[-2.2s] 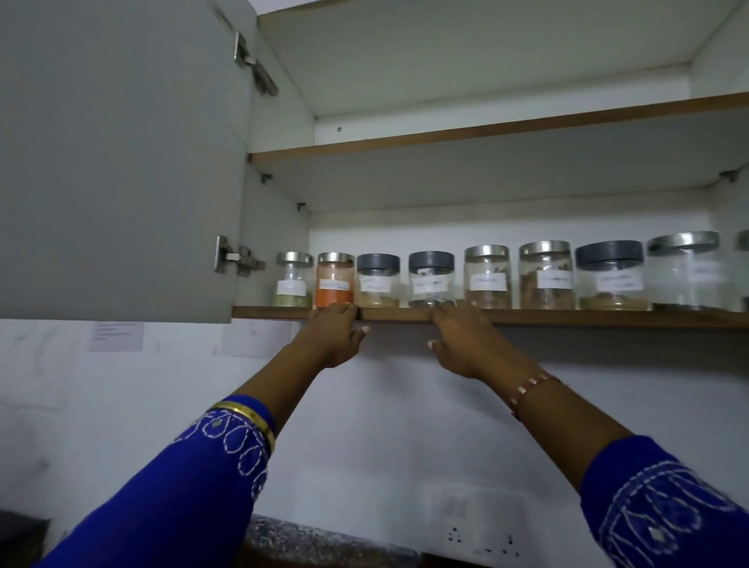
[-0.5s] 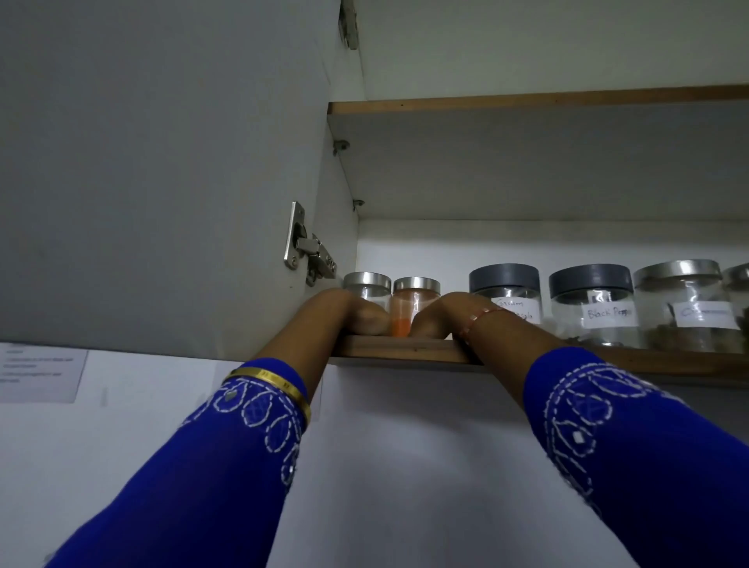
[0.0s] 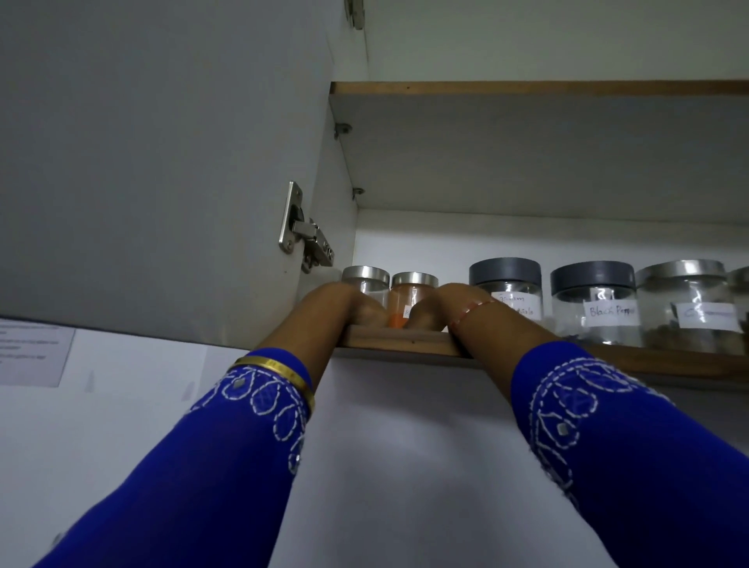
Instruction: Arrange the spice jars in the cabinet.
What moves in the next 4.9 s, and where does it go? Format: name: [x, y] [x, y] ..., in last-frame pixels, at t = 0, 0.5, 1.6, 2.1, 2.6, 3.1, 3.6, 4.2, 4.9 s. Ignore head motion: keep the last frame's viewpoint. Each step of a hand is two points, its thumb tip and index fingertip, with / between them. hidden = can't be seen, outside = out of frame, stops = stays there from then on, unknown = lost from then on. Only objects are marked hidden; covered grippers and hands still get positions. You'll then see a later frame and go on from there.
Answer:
grey-lidded jar of garam masala: [508, 293] [508, 293] [501, 298] [499, 301] [497, 299] [482, 311] stops
grey-lidded jar of black pepper: [597, 305] [597, 305] [584, 308] [551, 310] [536, 312] stops
left hand: [376, 336]/[373, 348] [393, 324]/[386, 338] [565, 342]/[552, 363] [553, 348]/[555, 354] [543, 336]/[539, 345] [536, 343]/[500, 336] [601, 315]/[575, 351] outside outside
right hand: [434, 334]/[457, 345] [437, 318]/[445, 337] [621, 344]/[597, 351] [590, 341]/[581, 348] [578, 347]/[565, 344] [596, 347]/[585, 350] [690, 324]/[690, 369] outside outside

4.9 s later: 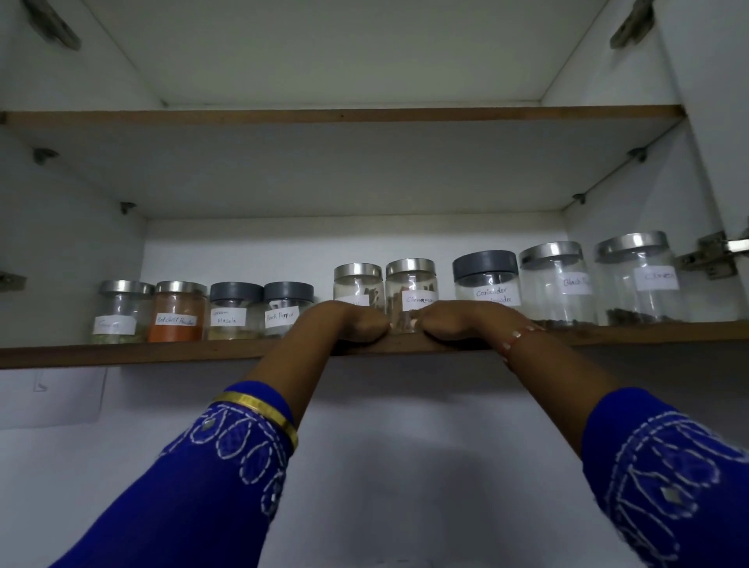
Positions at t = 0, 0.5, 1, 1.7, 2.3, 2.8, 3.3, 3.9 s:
steel-lidded jar of cinnamon: [412, 294] [397, 297] stops
left hand: [391, 324]/[386, 344] [376, 333]/[366, 342] [373, 338]/[361, 345] [392, 308]/[376, 329] [413, 327]/[401, 333] [412, 332]/[401, 333] [415, 341]/[397, 334] [544, 335]/[508, 321]
right hand: [413, 323]/[409, 327] [401, 337]/[404, 338] [402, 341]/[410, 342] [444, 319]/[455, 347] [510, 333]/[496, 323] [512, 337]/[496, 320] [512, 347]/[496, 310] [593, 318]/[580, 297]

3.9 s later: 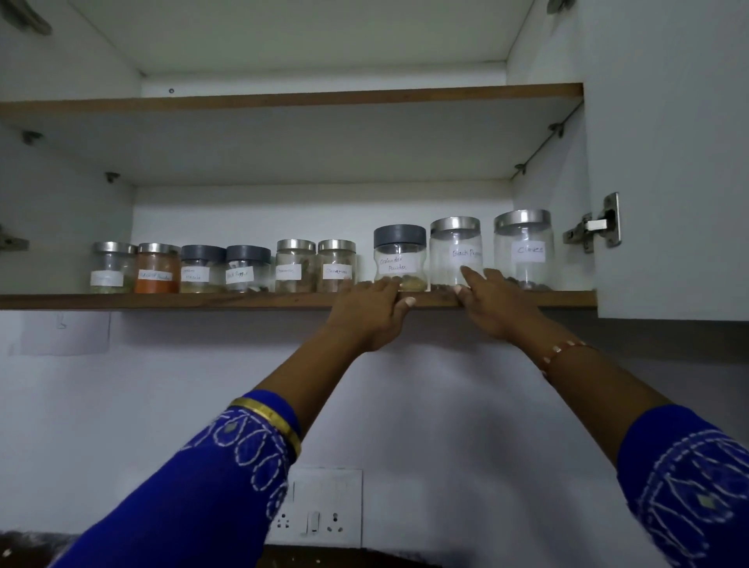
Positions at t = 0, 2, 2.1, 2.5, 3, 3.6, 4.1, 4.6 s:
grey-lidded jar of coriander powder: [400, 258] hidden [382, 263] stops
large steel-lidded jar of black spice: [456, 253] hidden [422, 264] stops
large steel-lidded jar of cloves: [524, 249] [524, 249] [524, 249] [524, 249] [524, 249] [515, 250] [498, 258] [481, 261]

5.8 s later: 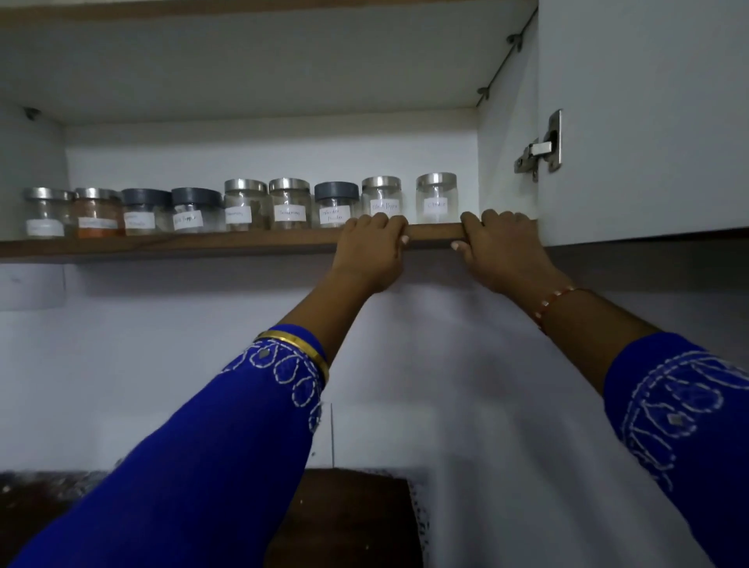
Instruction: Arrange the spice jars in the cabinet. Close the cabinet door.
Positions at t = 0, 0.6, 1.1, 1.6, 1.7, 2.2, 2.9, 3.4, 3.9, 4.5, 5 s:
left hand: [402, 231]/[399, 225] [259, 250]/[269, 214] [88, 250]/[109, 213] outside outside unknown
right hand: [456, 239]/[472, 222] [345, 262]/[353, 214] [187, 265]/[201, 210] outside outside outside unknown

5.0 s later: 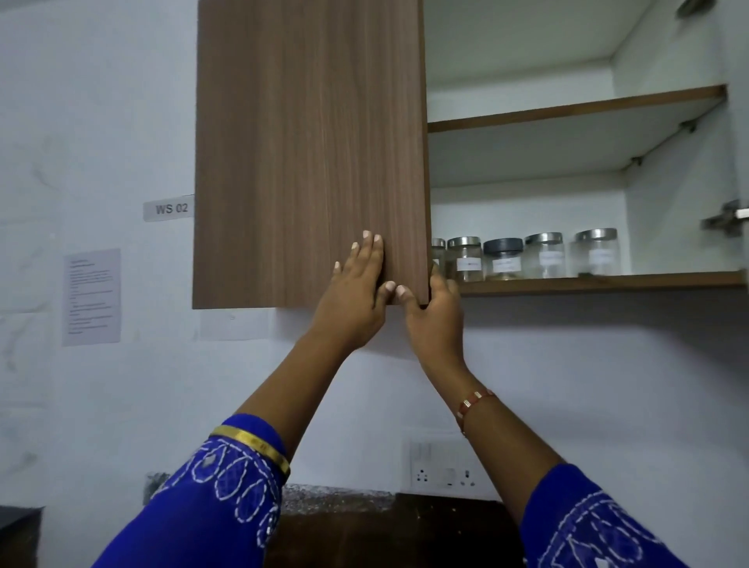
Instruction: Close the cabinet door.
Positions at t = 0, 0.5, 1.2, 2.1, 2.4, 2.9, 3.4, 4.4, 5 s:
wooden cabinet door with white inside: [310, 146] [313, 193] [307, 208] [307, 195] stops
wooden cabinet door with white inside: [740, 129] [740, 129] [740, 129] [740, 129] [740, 129] [740, 129] outside outside [670, 78]
left hand: [390, 278]/[376, 231] [396, 293]/[397, 252] [406, 296]/[399, 258] [503, 292]/[500, 253] [692, 272]/[689, 217] unknown
right hand: [401, 282]/[428, 258] [421, 289]/[452, 264] [426, 292]/[451, 262] [542, 288]/[557, 251] outside unknown

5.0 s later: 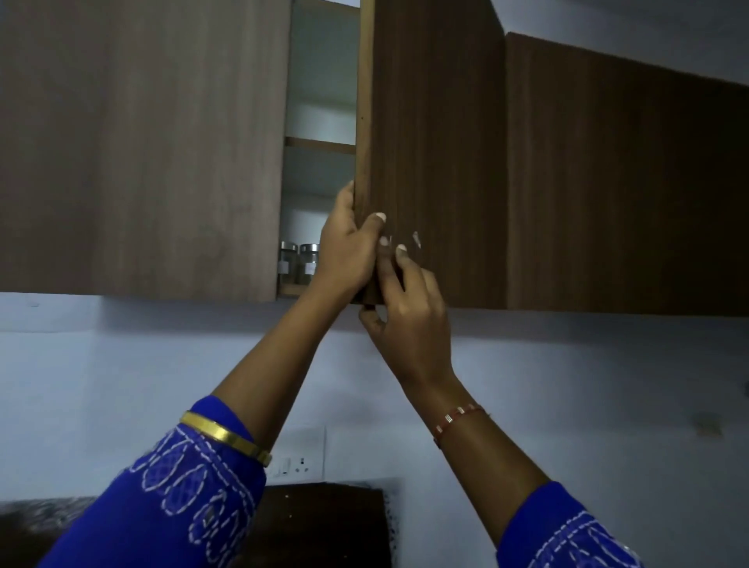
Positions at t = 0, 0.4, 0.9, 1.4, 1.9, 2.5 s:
wooden cabinet door with white inside: [433, 152] [395, 177] [396, 202] [385, 211] [376, 212] [364, 226]
left hand: [378, 209]/[370, 175] [304, 239]/[302, 216] [287, 253]/[289, 235] [267, 293]/[263, 265] [262, 297]/[251, 268] [264, 298]/[252, 266]
right hand: [369, 307]/[385, 250] [321, 299]/[323, 257] [311, 300]/[306, 267] [281, 291]/[307, 254] stops

